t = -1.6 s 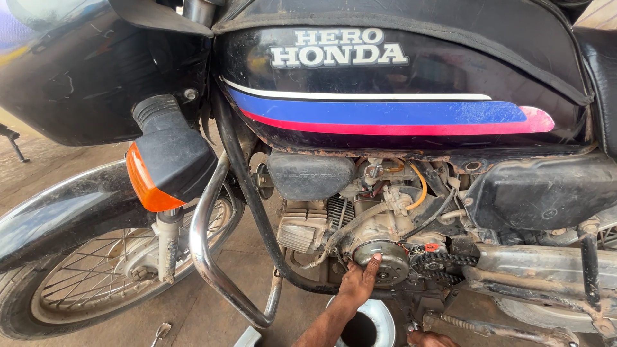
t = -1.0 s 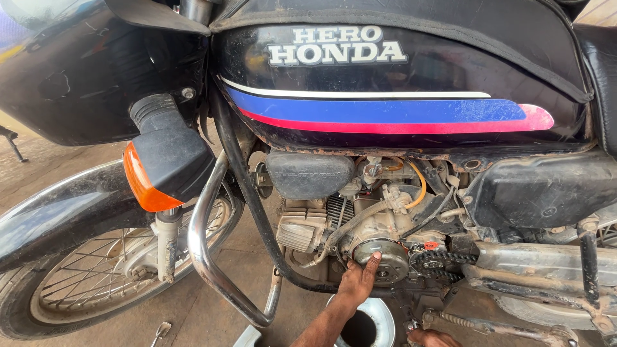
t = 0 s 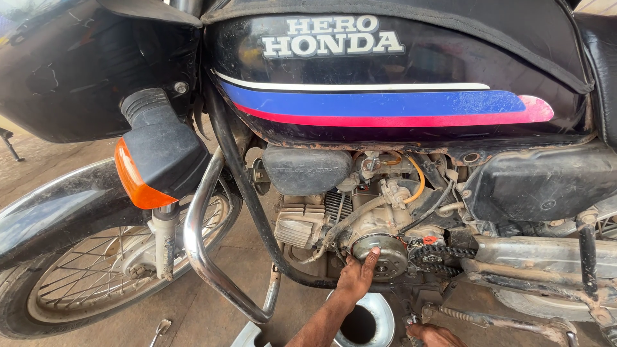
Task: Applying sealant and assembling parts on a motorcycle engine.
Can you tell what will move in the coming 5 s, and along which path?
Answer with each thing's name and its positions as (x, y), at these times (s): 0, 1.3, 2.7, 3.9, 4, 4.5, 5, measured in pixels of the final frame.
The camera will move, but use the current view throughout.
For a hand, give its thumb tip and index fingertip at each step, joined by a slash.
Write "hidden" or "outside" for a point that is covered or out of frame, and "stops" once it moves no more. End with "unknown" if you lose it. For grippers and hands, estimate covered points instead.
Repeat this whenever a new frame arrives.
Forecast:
right hand: (417, 339)/(412, 327) (411, 346)/(411, 328) outside/(410, 329) stops

